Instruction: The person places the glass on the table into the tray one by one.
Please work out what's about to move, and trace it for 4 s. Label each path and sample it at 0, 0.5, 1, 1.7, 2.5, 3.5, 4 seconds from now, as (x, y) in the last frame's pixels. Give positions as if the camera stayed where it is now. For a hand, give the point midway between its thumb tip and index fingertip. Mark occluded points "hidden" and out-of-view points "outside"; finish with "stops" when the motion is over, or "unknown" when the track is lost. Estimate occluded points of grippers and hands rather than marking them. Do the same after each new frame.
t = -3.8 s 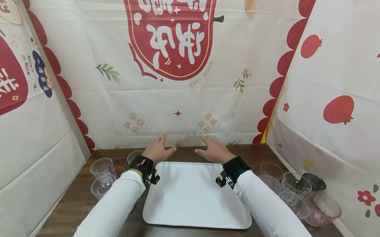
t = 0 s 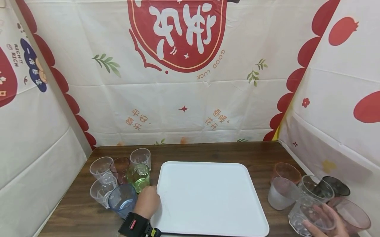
clear faceted glass: (311, 218) (306, 209) (285, 199) (238, 174) (193, 163) (169, 166) (169, 166)
right hand: (322, 208) (317, 202) (294, 194) (246, 167) (200, 158) (175, 159) (177, 161)

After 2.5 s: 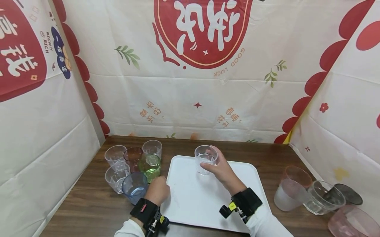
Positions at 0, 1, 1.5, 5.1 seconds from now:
clear faceted glass: (205, 159) (181, 160) stops
right hand: (212, 155) (187, 154) (188, 156) unknown

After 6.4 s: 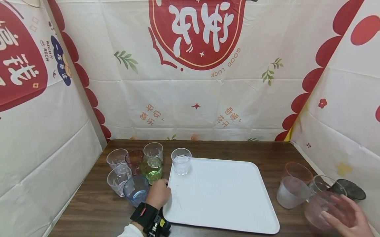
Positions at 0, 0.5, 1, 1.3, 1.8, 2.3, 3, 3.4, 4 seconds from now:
light pink glass: (328, 211) (301, 193) (274, 183) (259, 175) (236, 163) (216, 160) (207, 160) stops
right hand: (338, 201) (309, 188) (281, 178) (264, 168) (242, 157) (221, 153) (212, 153) (212, 154) (223, 152)

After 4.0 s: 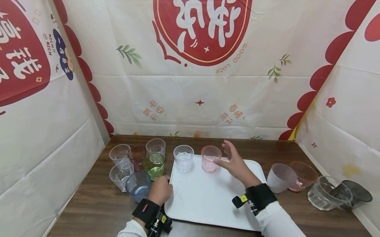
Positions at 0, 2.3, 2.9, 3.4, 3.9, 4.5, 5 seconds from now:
clear faceted glass: (328, 194) (328, 194) (328, 194) (328, 194) (328, 194) (328, 194) (319, 189)
dark smoky glass: (354, 195) (354, 195) (354, 195) (352, 190) (349, 192) (345, 189) (343, 186)
right hand: (226, 150) (377, 209) (364, 194) (359, 191) (356, 191) (341, 188) (329, 186)

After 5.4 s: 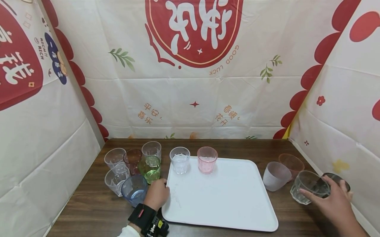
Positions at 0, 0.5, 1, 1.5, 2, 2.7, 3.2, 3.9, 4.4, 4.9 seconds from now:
clear faceted glass: (309, 188) (309, 190) (312, 183) (299, 174) (276, 170) (243, 167) (233, 164) stops
right hand: (319, 182) (317, 182) (319, 175) (306, 165) (282, 159) (250, 157) (238, 155) (239, 156) (262, 151) (317, 162)

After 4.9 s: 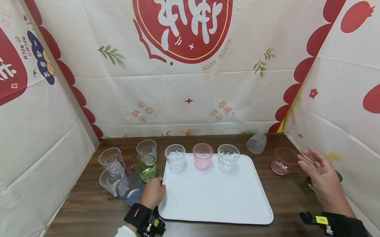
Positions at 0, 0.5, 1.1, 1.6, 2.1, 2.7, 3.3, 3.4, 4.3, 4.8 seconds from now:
dark smoky glass: (324, 180) (324, 180) (324, 180) (324, 180) (322, 179) (320, 177) (319, 176) (319, 176) (307, 175) (299, 168)
right hand: (311, 154) (337, 166) (357, 177) (352, 179) unknown

